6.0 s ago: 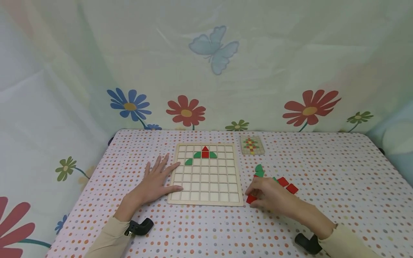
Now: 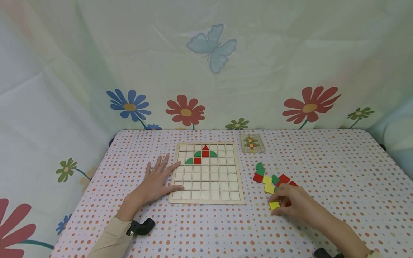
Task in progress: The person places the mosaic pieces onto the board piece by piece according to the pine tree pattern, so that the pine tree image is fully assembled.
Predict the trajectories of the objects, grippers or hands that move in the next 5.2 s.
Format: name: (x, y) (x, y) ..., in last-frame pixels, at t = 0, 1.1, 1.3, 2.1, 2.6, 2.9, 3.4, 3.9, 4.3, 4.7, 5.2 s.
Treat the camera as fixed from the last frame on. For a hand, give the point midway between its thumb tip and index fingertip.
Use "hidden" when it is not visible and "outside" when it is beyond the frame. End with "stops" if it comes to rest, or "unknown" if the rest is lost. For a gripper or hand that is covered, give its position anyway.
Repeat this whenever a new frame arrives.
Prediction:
yellow square tile: (274, 206) (253, 188) (239, 177) (206, 160) stops
right hand: (280, 209) (258, 191) (245, 179) (214, 158) (213, 159) (213, 158) (213, 158) (214, 159) (221, 162) (251, 172) (286, 201)

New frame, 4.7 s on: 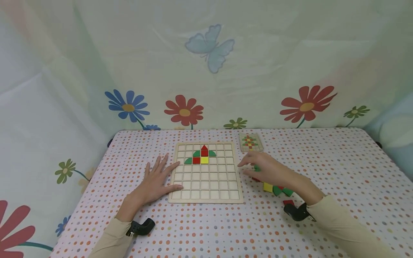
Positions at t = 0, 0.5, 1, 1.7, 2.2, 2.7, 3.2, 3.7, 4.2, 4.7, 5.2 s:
red square tile: (288, 204) (288, 204) (290, 203) (290, 203) (289, 204) (248, 178) (222, 161) (213, 159) stops
right hand: (249, 171) (284, 199) (293, 207) (295, 207) (293, 206) (256, 181) (230, 161) (220, 158) stops

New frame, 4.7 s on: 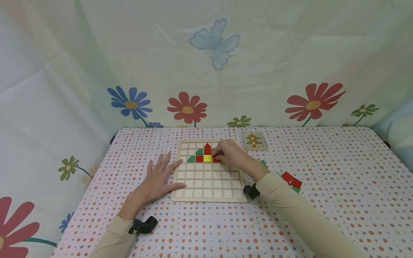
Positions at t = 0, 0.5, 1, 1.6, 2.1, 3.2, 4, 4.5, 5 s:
green quarter-circle tile: (281, 191) (281, 191) (281, 191) (281, 191) (281, 190) (283, 190) (284, 190) (269, 186) (232, 162)
right hand: (223, 157) (223, 159) (224, 159) (264, 172) (285, 195) (289, 192) (290, 193) (274, 190) (239, 166)

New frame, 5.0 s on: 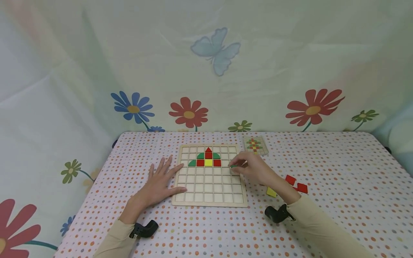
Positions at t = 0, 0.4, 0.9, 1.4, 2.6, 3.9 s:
green quarter-circle tile: (233, 166) (227, 161) stops
right hand: (240, 170) (236, 163) (233, 161) (233, 161) (251, 168) (284, 184)

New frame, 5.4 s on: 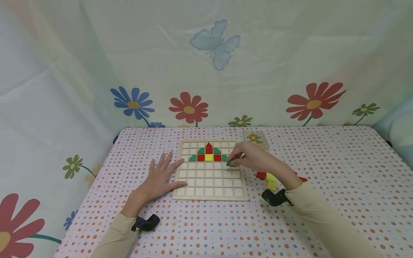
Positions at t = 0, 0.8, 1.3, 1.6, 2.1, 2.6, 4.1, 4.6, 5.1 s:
green quarter-circle tile: (230, 163) (201, 165) stops
right hand: (238, 165) (209, 163) (208, 165) (208, 166) (210, 167) (210, 167) (270, 180) (267, 176) (267, 176)

